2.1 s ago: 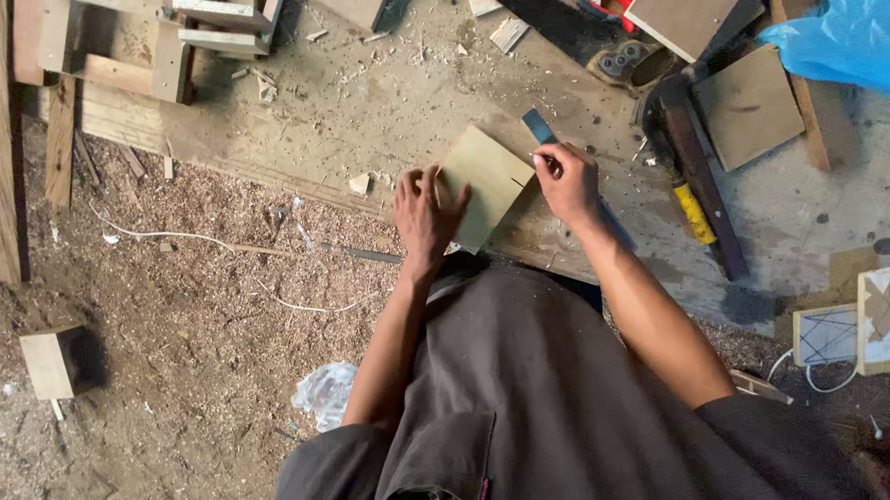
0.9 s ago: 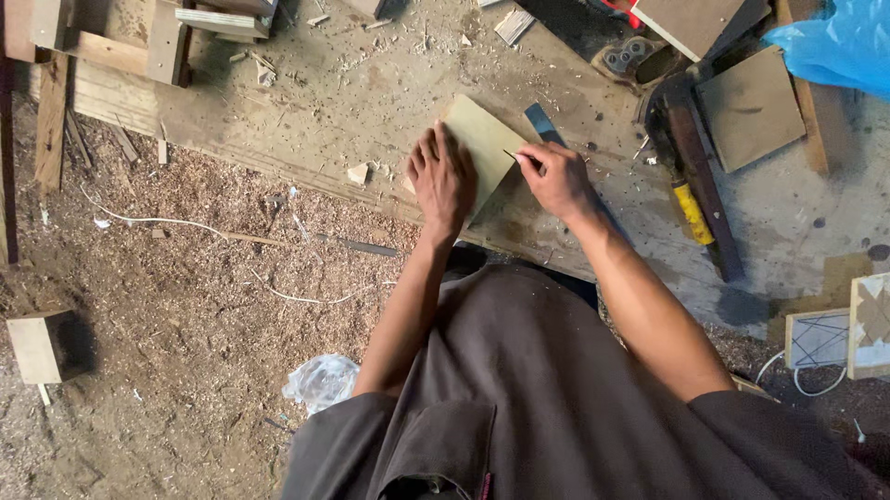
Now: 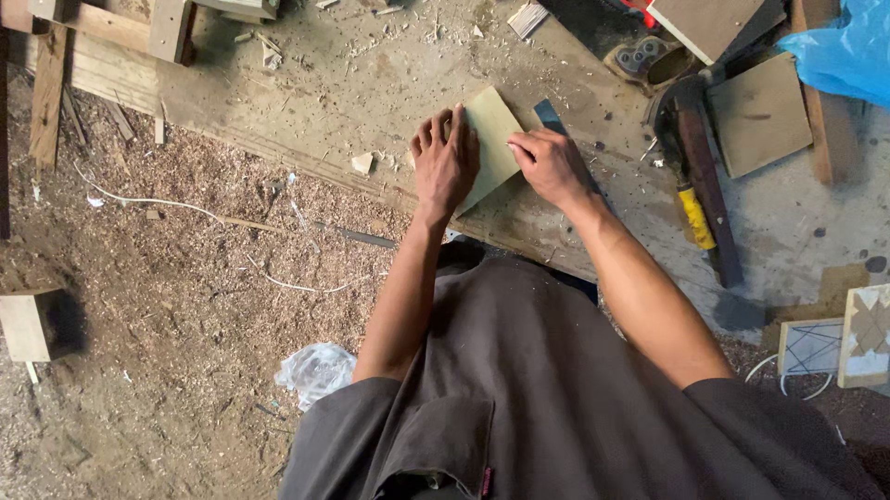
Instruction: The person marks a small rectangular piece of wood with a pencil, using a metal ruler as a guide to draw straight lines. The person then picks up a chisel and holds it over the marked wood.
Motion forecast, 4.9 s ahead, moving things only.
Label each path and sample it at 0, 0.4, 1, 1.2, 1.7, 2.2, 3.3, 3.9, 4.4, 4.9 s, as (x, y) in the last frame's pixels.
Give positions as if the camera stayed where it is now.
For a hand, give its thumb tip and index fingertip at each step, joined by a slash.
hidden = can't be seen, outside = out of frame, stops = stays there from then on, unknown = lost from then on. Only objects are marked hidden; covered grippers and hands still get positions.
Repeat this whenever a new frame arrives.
small square wooden block with a slot and cut corner: (473, 147) (475, 147) (477, 147) (477, 151) (475, 144) (477, 145) (475, 145) (481, 144) (490, 151) (498, 154)
short thin pencil: (512, 147) (512, 145) (516, 152) (521, 143) (515, 145) (514, 150) hidden (535, 143) (525, 148) (514, 142)
left hand: (473, 135)/(456, 105) (474, 133)/(455, 104) (471, 134)/(456, 106) (473, 134)/(458, 106) (478, 130)/(472, 99) (479, 131)/(472, 98) (475, 129)/(467, 98) (467, 136)/(452, 107) (507, 182)/(451, 127) (504, 189)/(458, 124)
right hand: (513, 146)/(512, 137) (511, 146)/(508, 140) (515, 152)/(510, 151) (519, 142)/(522, 137) (514, 150)/(513, 145) (515, 151)/(515, 145) (518, 163)/(520, 163) (539, 146)/(540, 135) (519, 147)/(520, 142) (508, 140)/(511, 140)

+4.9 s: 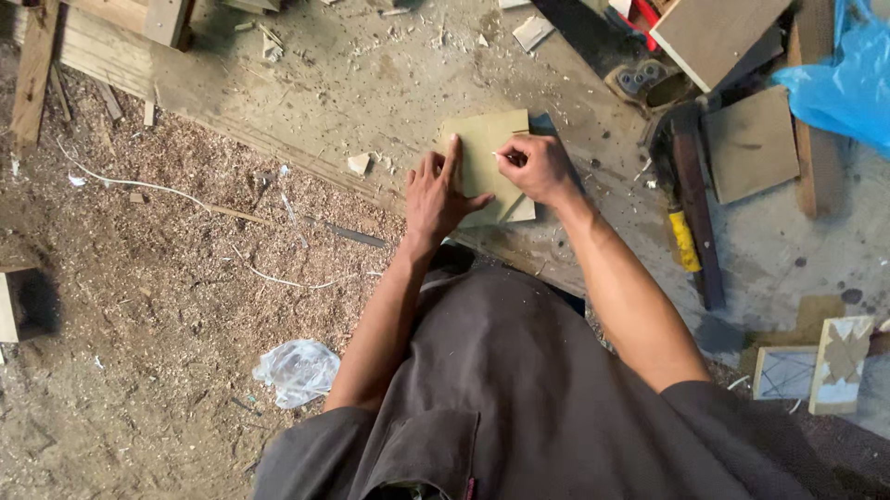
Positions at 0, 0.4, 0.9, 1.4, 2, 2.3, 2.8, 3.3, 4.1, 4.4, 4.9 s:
small square wooden block with a slot and cut corner: (488, 167) (489, 166) (488, 167) (488, 167) (490, 167) (490, 168) (491, 171) (489, 169) (489, 171) (478, 160) (464, 179)
short thin pencil: (505, 156) (507, 154) (511, 140) (508, 146) (493, 142) (486, 141) (490, 144) (485, 142) (488, 139) (494, 149) (504, 165)
left hand: (491, 201)/(450, 133) (491, 201)/(451, 134) (491, 201)/(453, 134) (490, 201)/(451, 132) (493, 200)/(441, 131) (492, 201)/(438, 132) (492, 201)/(438, 134) (492, 200)/(439, 134) (493, 200)/(440, 135) (466, 179)/(423, 131) (462, 166)/(443, 135)
right hand: (499, 154)/(502, 154) (501, 154)/(504, 152) (504, 141)/(507, 140) (503, 146)/(504, 142) (490, 143)/(487, 135) (481, 141)/(482, 138) (482, 141)/(487, 142) (480, 143)/(482, 142) (481, 138)/(485, 139) (507, 130)/(508, 141) (496, 161)/(496, 157)

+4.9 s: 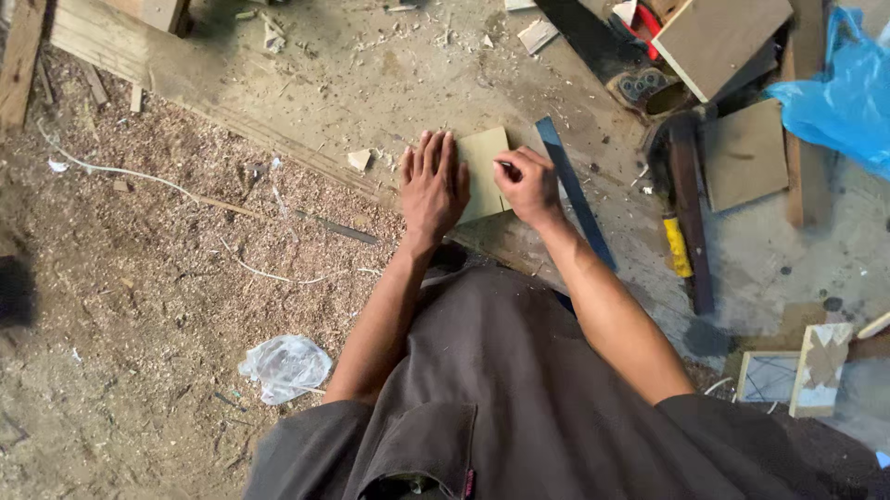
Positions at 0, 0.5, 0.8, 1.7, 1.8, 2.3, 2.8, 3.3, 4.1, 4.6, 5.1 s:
small square wooden block with a slot and cut corner: (464, 176) (466, 176) (466, 176) (469, 176) (467, 177) (465, 174) (468, 175) (484, 183) (490, 177) stops
short thin pencil: (503, 164) (497, 154) (495, 154) (497, 163) (495, 166) (493, 162) (495, 147) (488, 153) (478, 161) (478, 158) (485, 159)
left hand: (463, 163)/(445, 131) (461, 164)/(445, 132) (461, 164)/(444, 131) (463, 164)/(443, 130) (464, 165)/(445, 131) (463, 165)/(447, 132) (464, 165)/(448, 134) (471, 171)/(429, 139) (472, 203)/(447, 160) stops
right hand: (496, 160)/(496, 155) (495, 155)/(493, 147) (495, 156)/(492, 147) (497, 164)/(493, 157) (498, 166)/(495, 161) (496, 164)/(493, 157) (496, 150)/(492, 143) (559, 155)/(554, 172) (474, 162)/(474, 156) (476, 156)/(475, 149) (479, 157)/(479, 156)

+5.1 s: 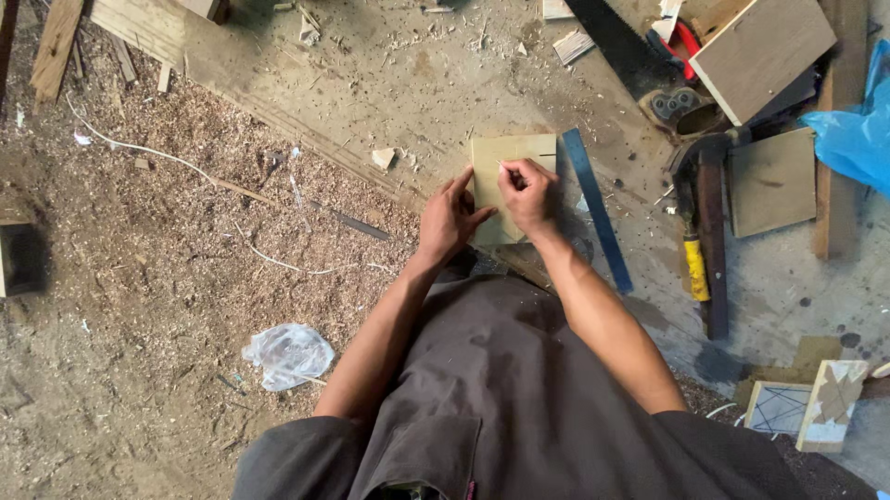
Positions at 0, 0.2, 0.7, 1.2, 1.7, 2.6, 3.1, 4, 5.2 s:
small square wooden block with a slot and cut corner: (513, 189) (514, 189) (512, 187) (514, 190) (513, 188) (511, 190) (512, 189) (511, 192) (506, 167)
short thin pencil: (509, 169) (508, 170) (508, 170) (500, 177) (496, 175) (504, 170) (502, 170) (576, 167) (515, 154)
left hand: (492, 213)/(471, 166) (492, 213)/(471, 166) (492, 213)/(471, 167) (492, 213)/(470, 168) (492, 214)/(469, 169) (489, 214)/(467, 169) (490, 214)/(465, 170) (483, 200)/(451, 145) (468, 198)/(447, 127)
right hand: (503, 167)/(502, 166) (500, 169)/(501, 167) (501, 169)/(504, 168) (492, 174)/(494, 176) (492, 178)/(494, 175) (495, 170)/(499, 170) (496, 169)/(499, 170) (573, 166)/(572, 169) (505, 149)/(511, 147)

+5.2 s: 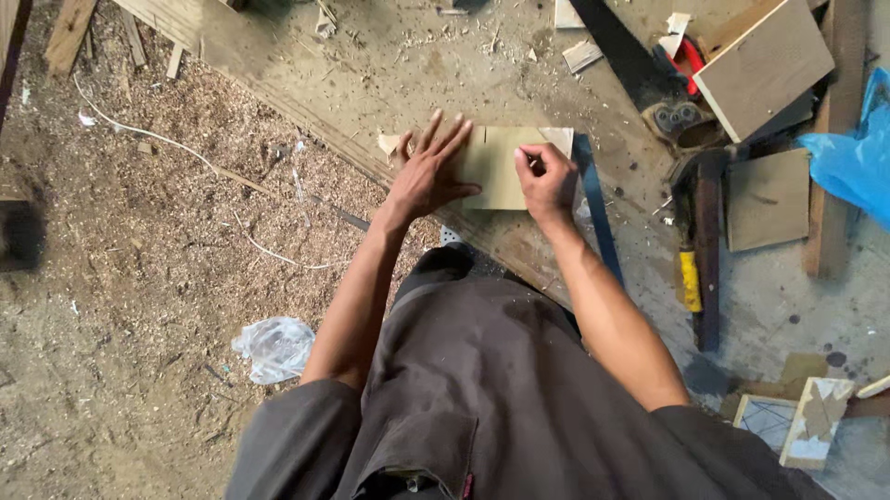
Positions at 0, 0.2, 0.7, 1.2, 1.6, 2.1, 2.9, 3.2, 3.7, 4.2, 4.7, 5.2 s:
short thin pencil: (527, 156) (512, 157) (496, 155) (499, 158) (507, 149) (506, 147) (496, 159) (493, 160) (501, 149) (502, 158) stops
left hand: (476, 195)/(463, 124) (482, 207)/(468, 131) stops
right hand: (518, 150)/(523, 149) (504, 152)/(509, 149) (493, 155)/(496, 155) (490, 157)/(495, 157) (497, 146)/(501, 149) (499, 145)/(502, 150) (490, 158)/(491, 157) stops

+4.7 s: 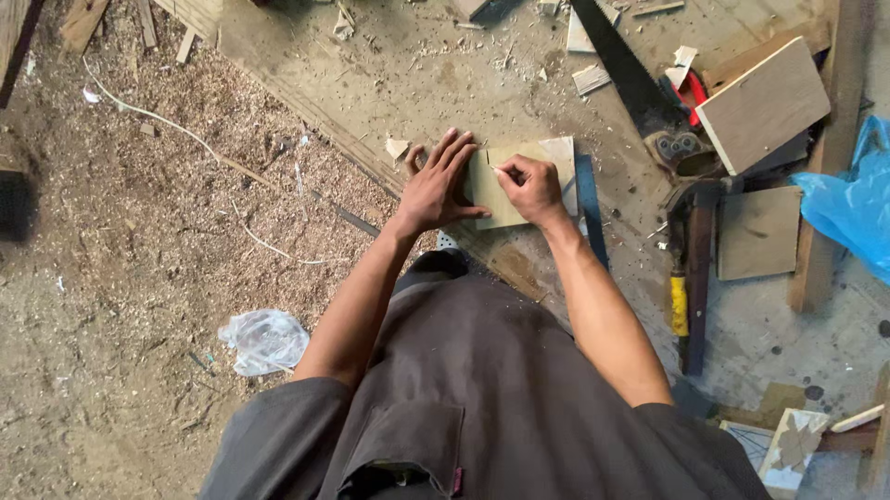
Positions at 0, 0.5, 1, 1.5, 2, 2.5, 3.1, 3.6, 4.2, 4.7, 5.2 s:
small square wooden block with a slot and cut corner: (520, 183) (522, 184) (523, 186) (512, 208) (521, 188) stops
short thin pencil: (503, 171) (509, 170) (542, 192) (576, 215) (565, 231) (575, 227) (579, 221) (580, 220) (573, 217) (517, 164) (514, 170)
left hand: (489, 219)/(471, 142) (488, 219)/(469, 144) (482, 198)/(455, 124) (507, 230)/(494, 157) (492, 239)/(463, 177) (504, 256)/(500, 196) (495, 245)/(502, 204) stops
right hand: (499, 170)/(500, 170) (501, 165)/(504, 168) (530, 155)/(532, 164) (572, 206)/(575, 209) (568, 230)/(569, 230) (575, 226)/(577, 226) (572, 219)/(574, 217) (576, 218)/(577, 218) (568, 213)/(568, 213) (510, 163)/(513, 158) (507, 165)/(510, 163)

